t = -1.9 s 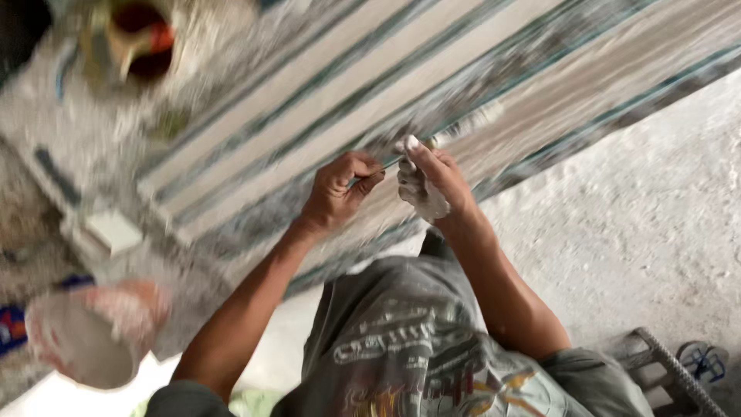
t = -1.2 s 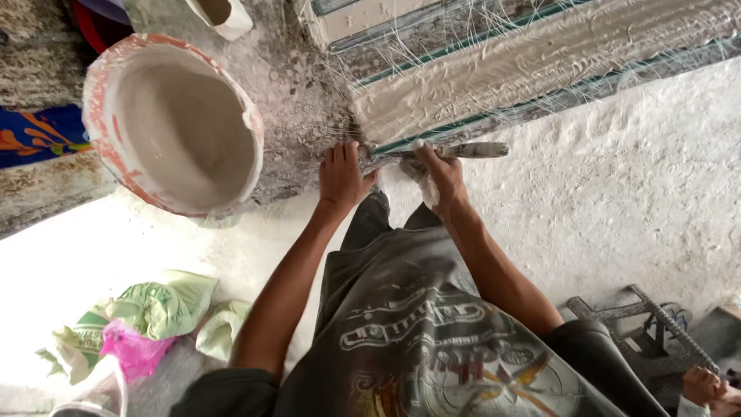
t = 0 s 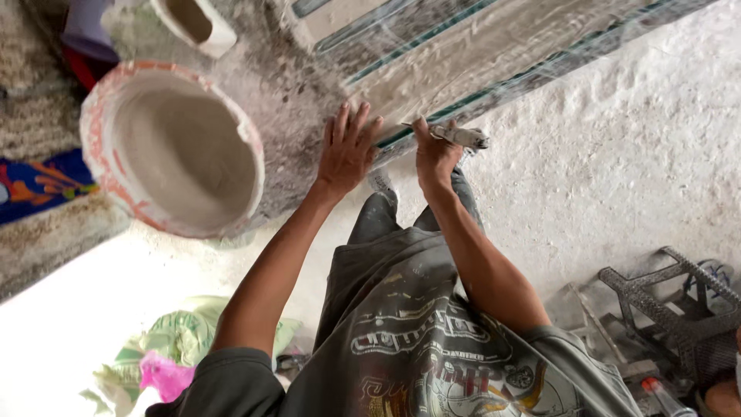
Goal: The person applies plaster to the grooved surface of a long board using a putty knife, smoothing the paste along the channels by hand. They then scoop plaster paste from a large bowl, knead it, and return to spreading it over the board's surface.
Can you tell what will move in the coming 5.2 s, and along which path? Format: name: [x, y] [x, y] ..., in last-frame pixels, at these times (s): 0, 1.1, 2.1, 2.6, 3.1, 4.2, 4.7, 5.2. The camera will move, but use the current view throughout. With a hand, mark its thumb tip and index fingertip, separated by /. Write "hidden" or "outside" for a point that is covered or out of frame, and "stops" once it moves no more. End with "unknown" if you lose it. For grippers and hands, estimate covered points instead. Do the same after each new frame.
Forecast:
plaster-coated putty knife: [452, 134] outside outside outside outside outside outside outside
left hand: [375, 148]/[375, 120] outside outside outside outside outside outside outside
right hand: [418, 116]/[433, 117] outside outside outside outside outside outside outside

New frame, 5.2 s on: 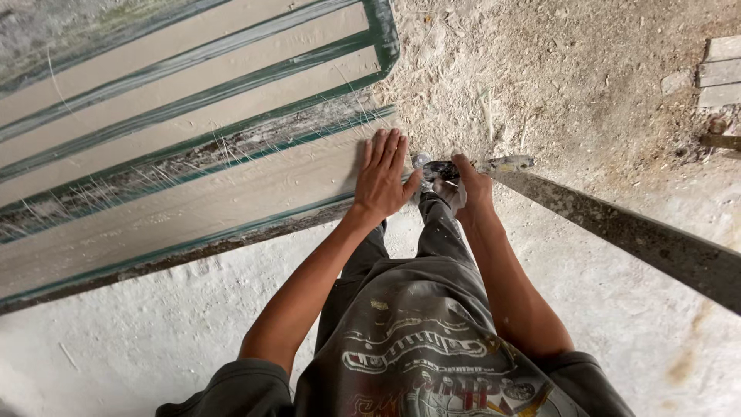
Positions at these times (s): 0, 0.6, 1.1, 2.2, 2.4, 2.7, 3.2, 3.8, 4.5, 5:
plaster-coated putty knife: [477, 167] [483, 146] [414, 70] [216, 125] [155, 145] [67, 180] outside outside outside outside
left hand: [419, 167]/[401, 129] [420, 175]/[399, 142] [389, 128]/[365, 101] [330, 145]/[289, 126] [275, 158]/[234, 140] [187, 187]/[147, 169] [69, 226]/[39, 211] outside outside outside
right hand: [457, 155]/[448, 162] [458, 147]/[456, 152] [399, 96]/[398, 86] [240, 150]/[249, 141] [188, 164]/[194, 157] [112, 188]/[116, 183] outside/[2, 217] outside outside unknown

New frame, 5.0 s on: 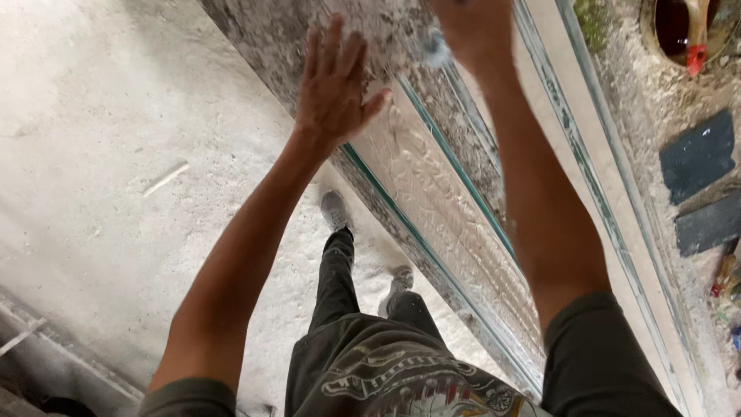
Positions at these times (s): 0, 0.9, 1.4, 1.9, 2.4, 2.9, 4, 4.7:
plaster-coated putty knife: [487, 67] outside stops
left hand: [397, 91]/[370, 33] [284, 109]/[267, 108] [328, 242]/[308, 231] [434, 339]/[416, 325] [527, 416]/[517, 401] outside outside outside

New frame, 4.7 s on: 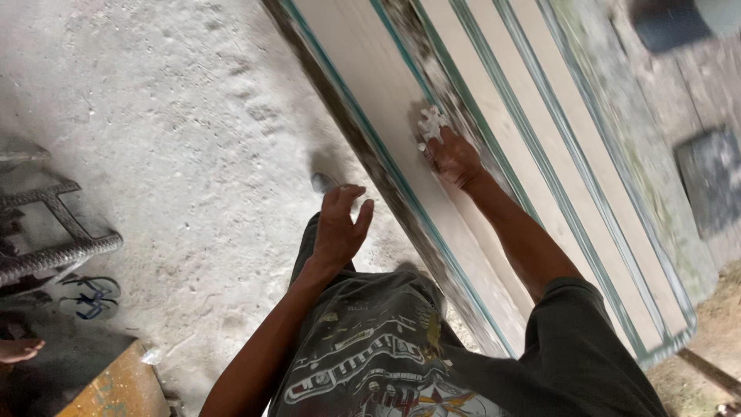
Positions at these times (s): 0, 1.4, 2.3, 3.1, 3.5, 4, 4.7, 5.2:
left hand: [370, 204]/[362, 189] outside outside outside outside outside outside outside
right hand: [423, 150]/[428, 143] outside outside outside outside outside outside outside

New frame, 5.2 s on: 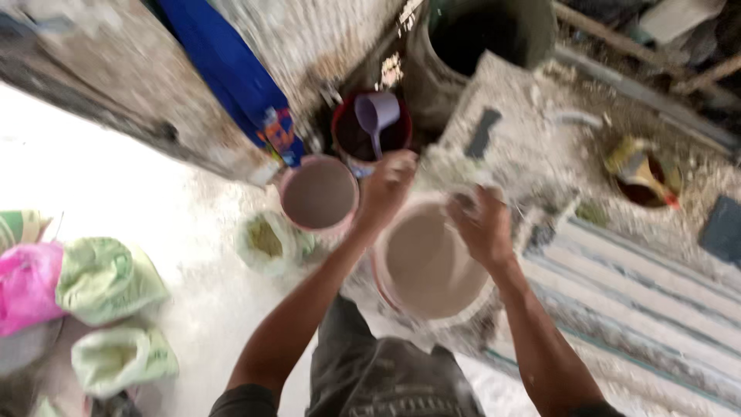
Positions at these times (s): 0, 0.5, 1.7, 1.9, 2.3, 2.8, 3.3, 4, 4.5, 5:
thin bent wire piece: hidden hidden [411, 124] [480, 231] hidden hidden hidden hidden hidden hidden
left hand: [413, 171]/[412, 160] [272, 6]/outside [391, 144]/[394, 139] [465, 242]/[466, 239] [494, 360]/[490, 343] [474, 330]/[473, 328] [473, 315]/[474, 309] [465, 313]/[469, 309] [488, 323]/[463, 308] [486, 322]/[463, 308]
right hand: [449, 203]/[459, 195] outside [409, 160]/[407, 153] [497, 255]/[507, 242] [482, 358]/[489, 348] [459, 340]/[464, 300] [470, 322]/[479, 296] [493, 326]/[503, 319] [485, 347]/[492, 333] [478, 363]/[493, 338]

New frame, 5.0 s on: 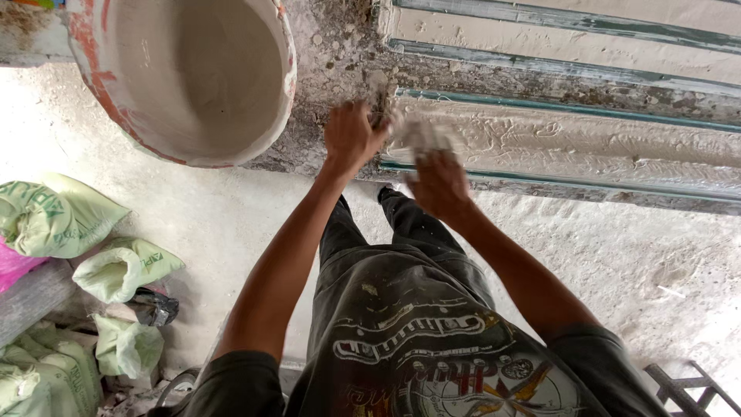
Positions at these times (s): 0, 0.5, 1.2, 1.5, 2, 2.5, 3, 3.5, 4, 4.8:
flat dark notched scraper: outside outside outside outside outside [408, 98] [361, 114] [355, 107] [383, 110] [630, 128]
left hand: [397, 120]/[370, 113] [379, 152]/[361, 126] [373, 139]/[351, 109] [371, 137]/[351, 110] [378, 134]/[364, 120] [387, 122]/[382, 104] [359, 152]/[352, 134] [362, 145]/[351, 136] [379, 141]/[375, 128] [577, 145]/[572, 140]
right hand: [399, 172]/[415, 136] [434, 172]/[454, 149] [433, 33]/[440, 44] outside outside [433, 85]/[431, 58] [376, 56]/[375, 68] [360, 54]/[362, 52] [390, 49]/[393, 54] [600, 52]/[605, 51]

